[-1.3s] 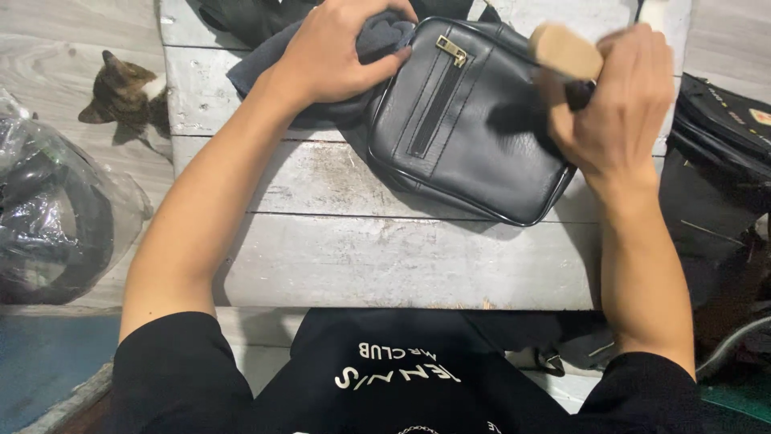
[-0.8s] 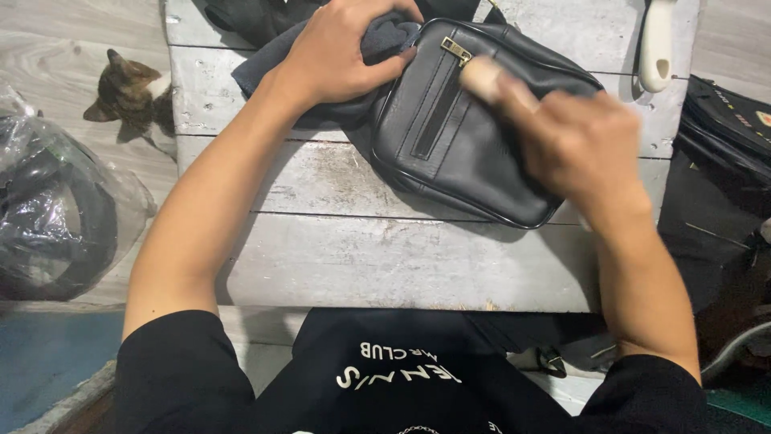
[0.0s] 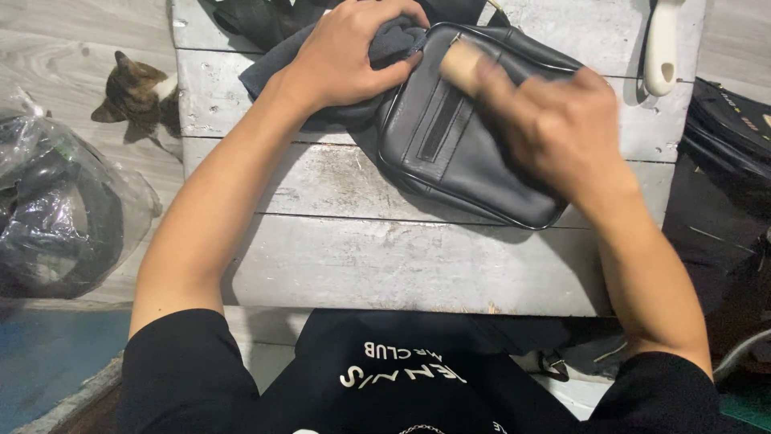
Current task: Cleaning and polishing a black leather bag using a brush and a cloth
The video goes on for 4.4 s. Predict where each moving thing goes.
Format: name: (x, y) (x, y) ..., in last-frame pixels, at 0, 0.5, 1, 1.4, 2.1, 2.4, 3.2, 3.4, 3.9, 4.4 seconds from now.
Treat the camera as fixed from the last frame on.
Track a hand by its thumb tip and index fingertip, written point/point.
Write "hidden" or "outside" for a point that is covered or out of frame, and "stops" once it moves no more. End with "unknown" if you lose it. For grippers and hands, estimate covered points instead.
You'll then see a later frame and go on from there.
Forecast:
wooden brush: (467, 69) (448, 104) (469, 63) (460, 43) (448, 82) (461, 68) (446, 116) (466, 101) (419, 149) (479, 86)
black leather bag: (484, 125) (486, 129) (483, 127) (479, 129) (484, 128) (488, 126) (489, 127) (479, 133) (450, 134) (447, 134)
dark gray cloth: (328, 66) (327, 68) (327, 68) (324, 68) (327, 73) (326, 67) (328, 65) (328, 59) (311, 47) (306, 45)
left hand: (415, 57)/(423, 28) (413, 57)/(423, 28) (414, 57)/(421, 27) (408, 52)/(418, 25) (408, 55)/(418, 22) (419, 56)/(416, 20) (413, 50)/(421, 20) (427, 53)/(424, 23) (416, 47)/(418, 20) (420, 43)/(416, 13)
right hand: (496, 97)/(483, 64) (490, 115)/(448, 98) (507, 91)/(479, 61) (489, 98)/(458, 62) (477, 124)/(447, 103) (473, 107)/(452, 76) (477, 130)/(461, 102) (496, 125)/(484, 101) (454, 171)/(435, 147) (507, 109)/(488, 83)

